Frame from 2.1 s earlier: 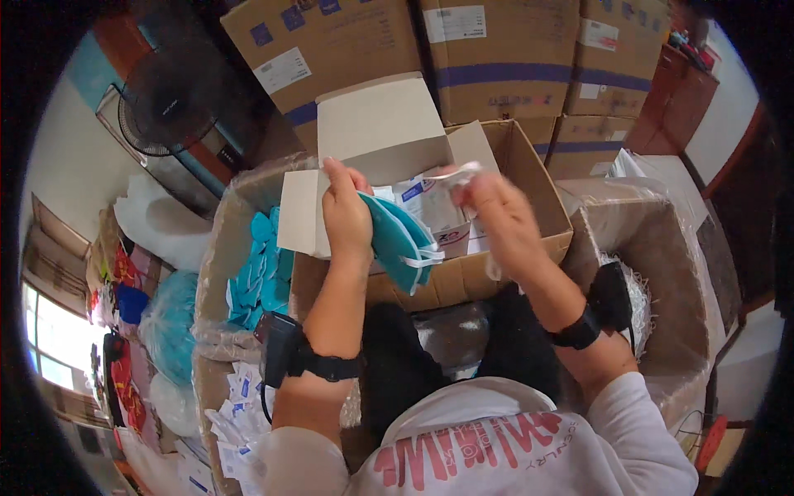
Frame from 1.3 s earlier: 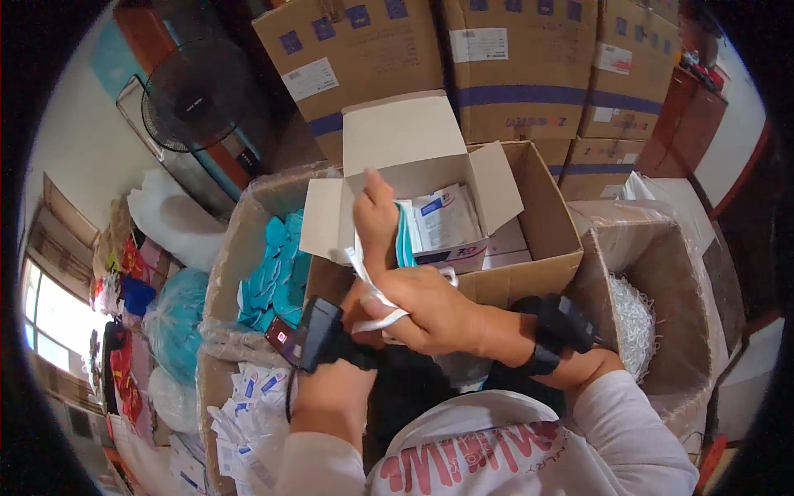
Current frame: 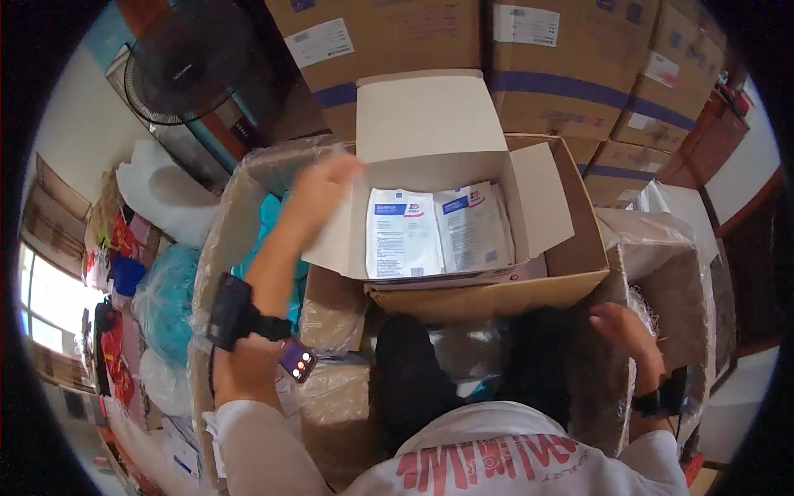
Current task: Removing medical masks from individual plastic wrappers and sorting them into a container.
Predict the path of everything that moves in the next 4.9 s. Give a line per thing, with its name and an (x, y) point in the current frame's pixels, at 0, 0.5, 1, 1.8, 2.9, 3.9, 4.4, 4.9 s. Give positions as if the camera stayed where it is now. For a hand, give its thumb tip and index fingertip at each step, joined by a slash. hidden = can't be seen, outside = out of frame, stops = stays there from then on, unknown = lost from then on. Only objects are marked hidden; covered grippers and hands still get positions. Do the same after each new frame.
white plastic mask wrappers: (473, 228) (479, 241) (478, 242) (467, 232) (476, 385) (479, 432) (473, 419) (442, 385)
left hand: (343, 175)/(347, 171) (475, 221)/(478, 211) (469, 226)/(476, 218) (463, 222)/(467, 218) (469, 339)/(469, 328) (482, 374)/(478, 381) (478, 378)/(471, 375) (408, 324)/(408, 325)
right hand: (595, 321)/(596, 314) (591, 349)/(591, 338) (589, 352)/(588, 342) (587, 361)/(585, 350) (527, 368)/(518, 344) (502, 395)/(512, 386) (493, 390)/(505, 377) (484, 477)/(493, 460)

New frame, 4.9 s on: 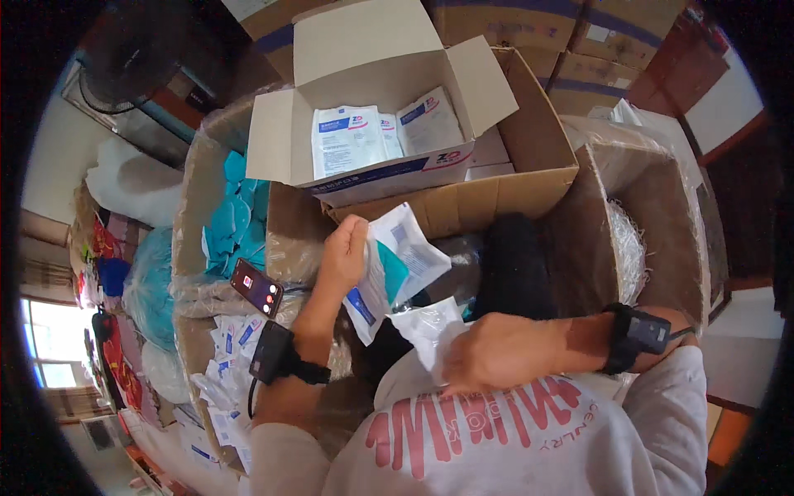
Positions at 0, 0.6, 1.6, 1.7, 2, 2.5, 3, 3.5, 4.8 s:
white plastic mask wrappers: (397, 279) (392, 315) (425, 258) (426, 257) (401, 262) (398, 263) (409, 269) (400, 288) (266, 396)
teal folded masks: (392, 270) (409, 296) (526, 140) (523, 152) (492, 285) (472, 287) (478, 295) (468, 314) (541, 164)
left hand: (365, 229)/(367, 233) (394, 241)/(396, 246) (336, 227)/(342, 226) (337, 228)/(343, 227) (360, 234)/(361, 231) (379, 234)/(381, 233) (394, 243)/(393, 241) (375, 262)/(381, 260) (286, 380)/(283, 373)
right hand: (462, 391)/(471, 371) (443, 316)/(444, 303) (577, 118)/(568, 110) (572, 123)/(565, 118) (458, 245)/(448, 236) (434, 256)/(423, 244) (436, 258)/(428, 242) (423, 279)/(423, 270) (576, 161)/(564, 161)

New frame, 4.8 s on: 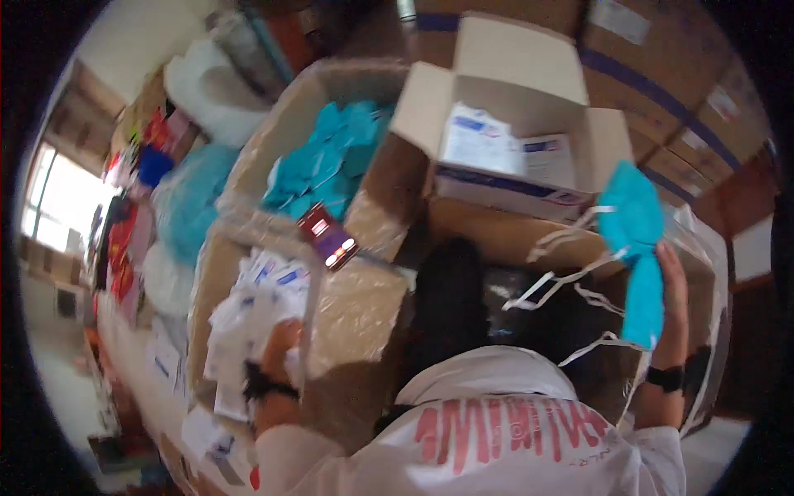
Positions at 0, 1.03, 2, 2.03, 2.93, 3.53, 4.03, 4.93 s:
teal folded masks: (634, 236) (602, 260) (573, 251) (578, 253) (533, 245) (464, 231) (487, 355) hidden
white elastic straps: (564, 291) hidden hidden hidden (565, 264) (536, 256) (521, 319) (426, 353)
left hand: (301, 334)/(300, 327) (559, 232)/(581, 227) (549, 234)/(549, 217) (548, 229)/(547, 208) (564, 185)/(555, 193) (503, 207)/(495, 196) (513, 342)/(527, 337) (492, 382)/(486, 385)
right hand: (660, 244)/(649, 241) (642, 231)/(636, 225) (616, 248)/(608, 242) (615, 249)/(609, 242) (584, 277)/(566, 284) (595, 279)/(587, 293) (546, 311)/(537, 320) (551, 398)/(532, 390)

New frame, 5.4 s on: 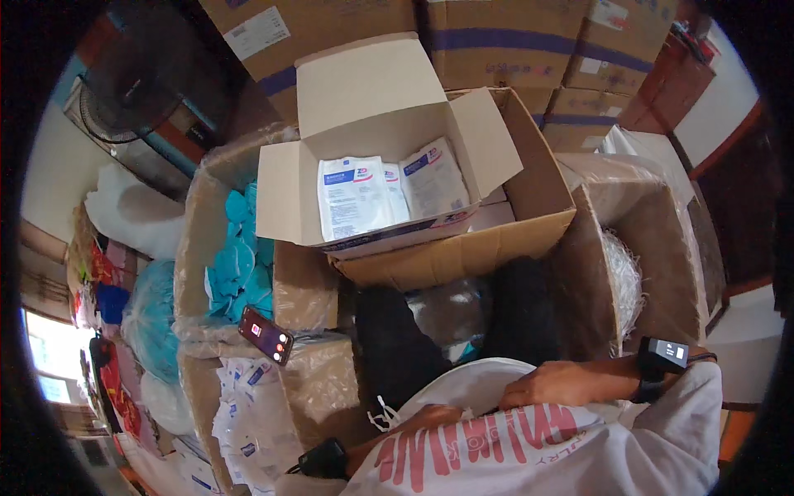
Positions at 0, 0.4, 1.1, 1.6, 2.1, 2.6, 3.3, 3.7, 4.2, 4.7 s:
teal folded masks: hidden hidden (379, 335) (335, 317) (313, 340) (419, 396) (395, 406) (381, 415) (396, 416) (409, 417)
white elastic straps: (385, 415) (384, 413) (427, 334) (388, 336) (395, 338) (420, 331) (409, 359) (406, 363) (441, 379) (462, 395)
left hand: (427, 423)/(427, 425) (423, 429)/(423, 430) (323, 249)/(346, 275) (283, 240)/(297, 250) (300, 292)/(301, 293) (435, 350)/(439, 354) (417, 364)/(413, 375) (419, 380)/(421, 376) (463, 399)/(463, 400) (477, 410)/(475, 411)
right hand: (524, 420)/(502, 410) (531, 414)/(513, 406) (448, 274)/(437, 302) (429, 357)/(420, 376) (450, 324)/(455, 341) (443, 329)/(450, 328) (431, 371)/(431, 385) (427, 374)/(428, 385) (475, 400)/(471, 393) (546, 410)/(535, 412)

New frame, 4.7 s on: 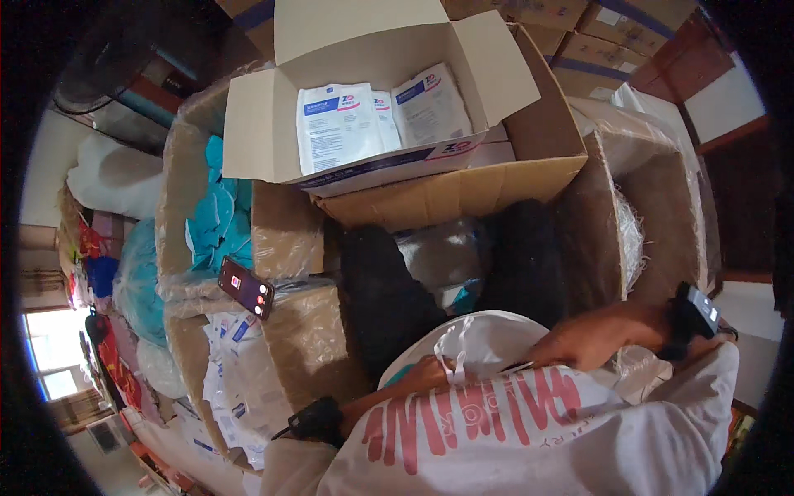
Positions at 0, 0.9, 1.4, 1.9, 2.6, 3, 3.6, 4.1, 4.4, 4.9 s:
teal folded masks: (399, 376) (402, 381) (355, 353) (320, 328) (362, 303) (330, 186) (308, 143) (333, 181) (351, 116) (254, 84)
white elastic straps: (457, 353) (429, 323) (392, 299) (383, 282) (376, 281) (404, 259) (497, 182) (406, 209) (236, 239) (502, 267)
left hand: (473, 369)/(470, 370) (447, 349)/(441, 341) (405, 325)/(379, 305) (356, 277)/(336, 251) (350, 206)/(341, 220) (296, 121)/(328, 167) (215, 44)/(259, 77) (254, 62)/(285, 98) (294, 34)/(325, 78) (147, 67)/(193, 62)
right hand: (550, 377)/(537, 377) (518, 287)/(514, 299) (437, 248)/(428, 239) (422, 277)/(411, 285) (382, 295)/(381, 282) (313, 307)/(341, 295) (491, 222)/(464, 215) (395, 228)/(403, 219) (292, 299)/(270, 287) (511, 336)/(501, 320)

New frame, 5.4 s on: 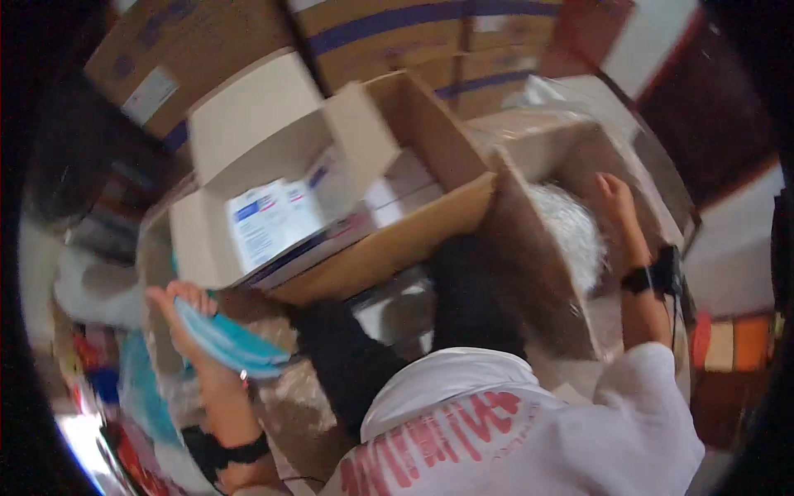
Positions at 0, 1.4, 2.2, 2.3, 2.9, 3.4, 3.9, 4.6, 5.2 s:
white plastic mask wrappers: (333, 184) (337, 206) (340, 200) (340, 201) (322, 201) (241, 145) (324, 298) (328, 374) (368, 390)
left hand: (145, 292)/(177, 299) (340, 193)/(339, 181) (346, 188)/(355, 179) (346, 189)/(352, 182) (337, 188)/(340, 181) (213, 155)/(217, 146) (301, 294)/(299, 277) (344, 330)/(342, 324) (369, 331)/(374, 339)
right hand: (599, 180)/(600, 181) (483, 226)/(480, 225) (476, 250)/(473, 249) (475, 251)/(473, 250) (477, 258)/(475, 259) (456, 240)/(448, 232) (402, 217)/(382, 222) (371, 328)/(367, 309) (378, 341)/(392, 322)

